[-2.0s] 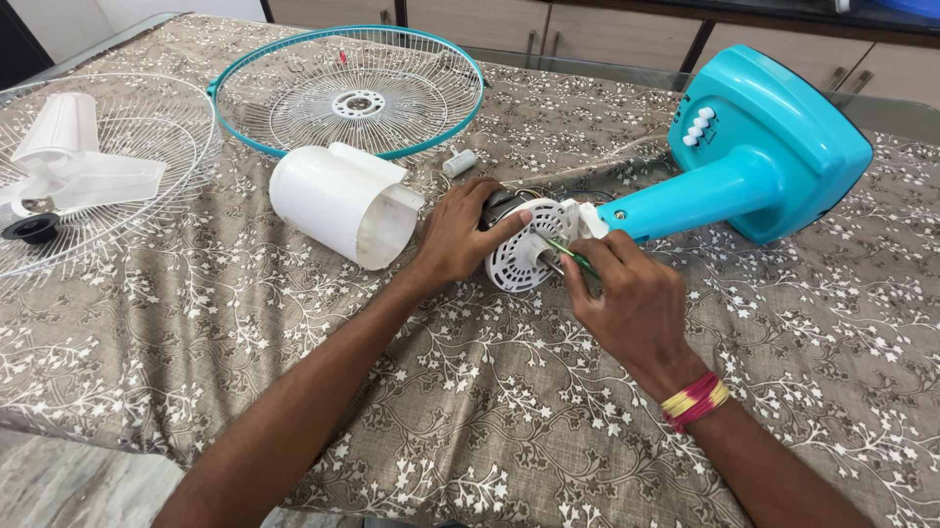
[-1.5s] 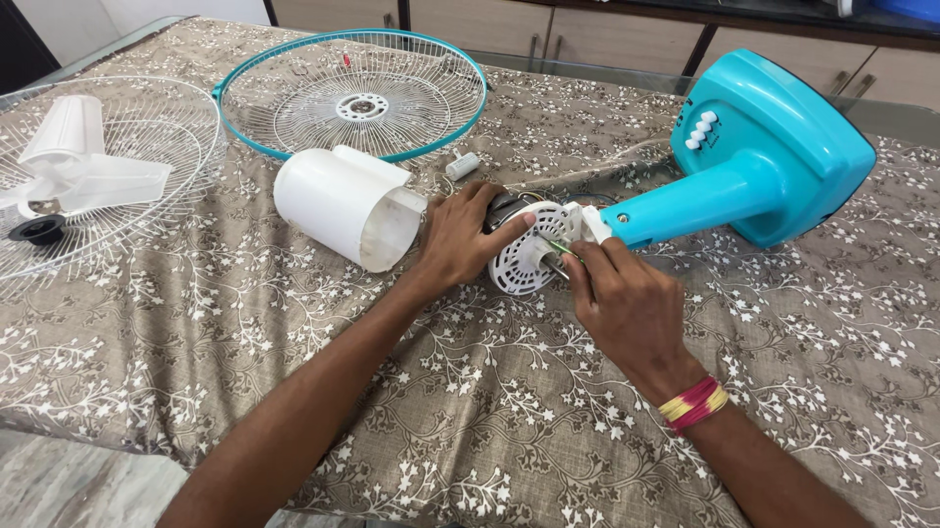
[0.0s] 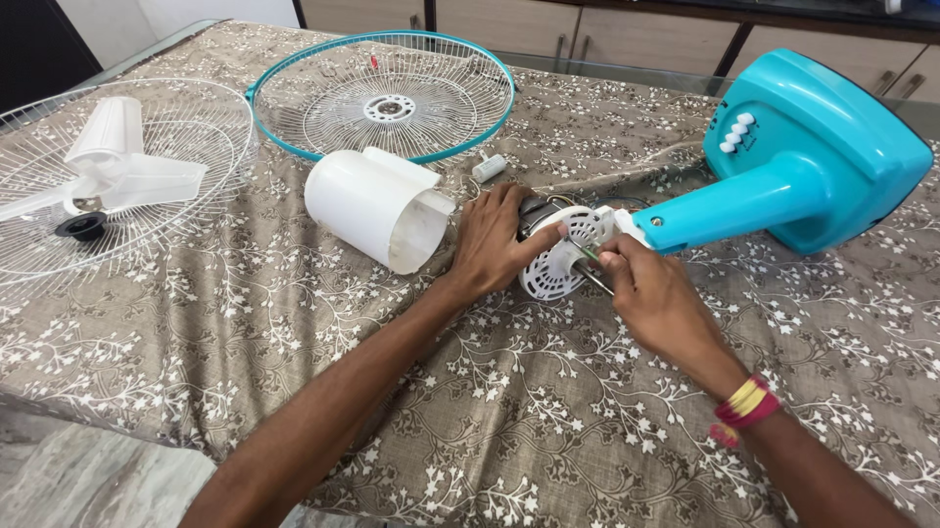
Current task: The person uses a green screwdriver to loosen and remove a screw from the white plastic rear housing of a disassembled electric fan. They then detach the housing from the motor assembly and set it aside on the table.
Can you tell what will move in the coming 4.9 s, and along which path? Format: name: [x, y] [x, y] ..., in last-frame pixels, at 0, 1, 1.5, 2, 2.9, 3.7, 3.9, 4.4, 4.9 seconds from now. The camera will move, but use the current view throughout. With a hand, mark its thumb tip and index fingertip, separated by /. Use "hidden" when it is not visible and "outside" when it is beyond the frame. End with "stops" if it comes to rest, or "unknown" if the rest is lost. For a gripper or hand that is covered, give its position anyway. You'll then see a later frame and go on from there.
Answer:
green screwdriver: [590, 255] [623, 311] [644, 314] [644, 314] [644, 314] hidden hidden hidden hidden
white cylindrical motor cover: [378, 208] [378, 208] [378, 208] [378, 208] [378, 208] [435, 198] [459, 198] [509, 213] [527, 223]
left hand: [562, 236]/[528, 199] [554, 229]/[525, 189] [556, 252]/[540, 188] [553, 295]/[553, 191] [368, 129]/[330, 119] [402, 138]/[391, 172] [430, 144]/[416, 172] [463, 154]/[448, 181] [466, 162]/[462, 177]
right hand: [609, 254]/[608, 261] [624, 313]/[629, 303] [633, 279]/[635, 190] [618, 249]/[586, 180] [566, 283]/[558, 194] [579, 251]/[577, 217] [578, 263]/[583, 227] [588, 261]/[587, 242] [576, 274]/[583, 235]

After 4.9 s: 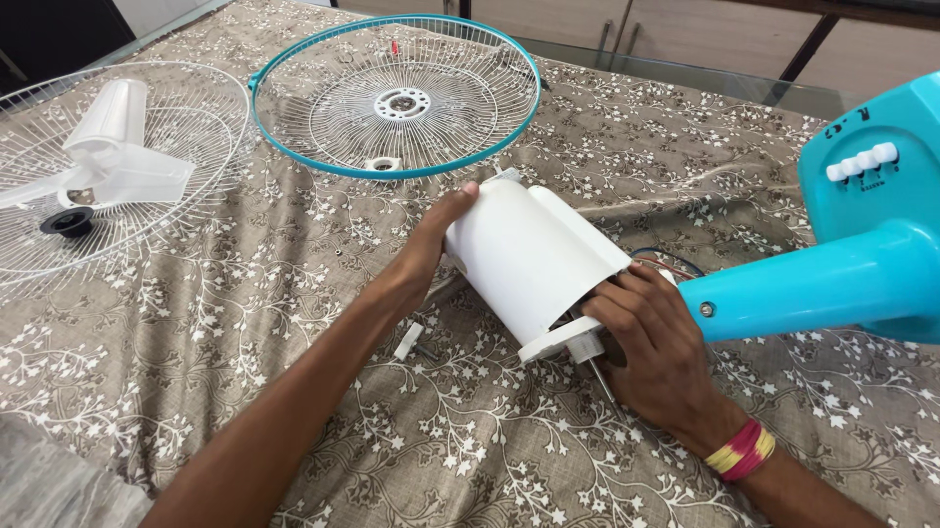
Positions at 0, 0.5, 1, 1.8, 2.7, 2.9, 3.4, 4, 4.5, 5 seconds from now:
teal fan body with motor: [805, 289] [804, 295] [807, 296] [807, 291] [808, 296] [812, 302] [817, 337] [812, 316] [797, 287] [791, 283]
left hand: [464, 191]/[467, 197] [468, 179]/[477, 215] [472, 190]/[472, 199] [482, 212]/[479, 208] [488, 209]/[491, 215] [491, 208]/[493, 219] [496, 223]/[497, 198] [495, 215]/[482, 196] [524, 234]/[494, 196] [555, 263]/[529, 192]
right hand: [582, 339]/[592, 301] [587, 342]/[583, 315] [586, 344]/[578, 317] [584, 350]/[586, 315] [589, 352]/[583, 319] [587, 353]/[591, 325] [579, 370]/[570, 371] [587, 354]/[589, 347] [573, 353]/[573, 304] [574, 347]/[575, 288]

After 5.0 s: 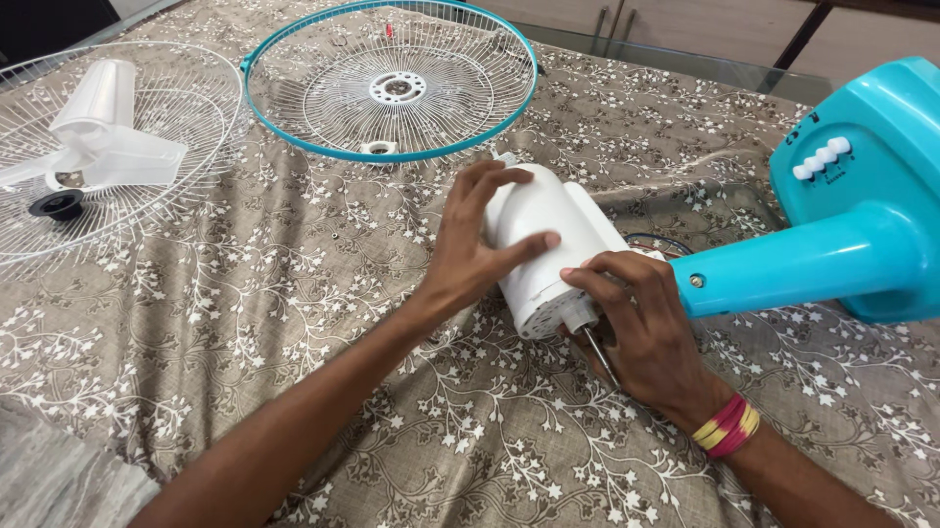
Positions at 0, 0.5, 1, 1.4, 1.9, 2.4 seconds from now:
left hand: [553, 246]/[526, 177] [538, 294]/[537, 192] [538, 293]/[537, 191] [517, 233]/[507, 179] [496, 197]/[500, 184] [471, 173]/[501, 204]
right hand: [570, 330]/[572, 270] [564, 328]/[573, 276] [562, 328]/[572, 272] [558, 337]/[565, 271] [570, 343]/[567, 298] [579, 338]/[590, 272]

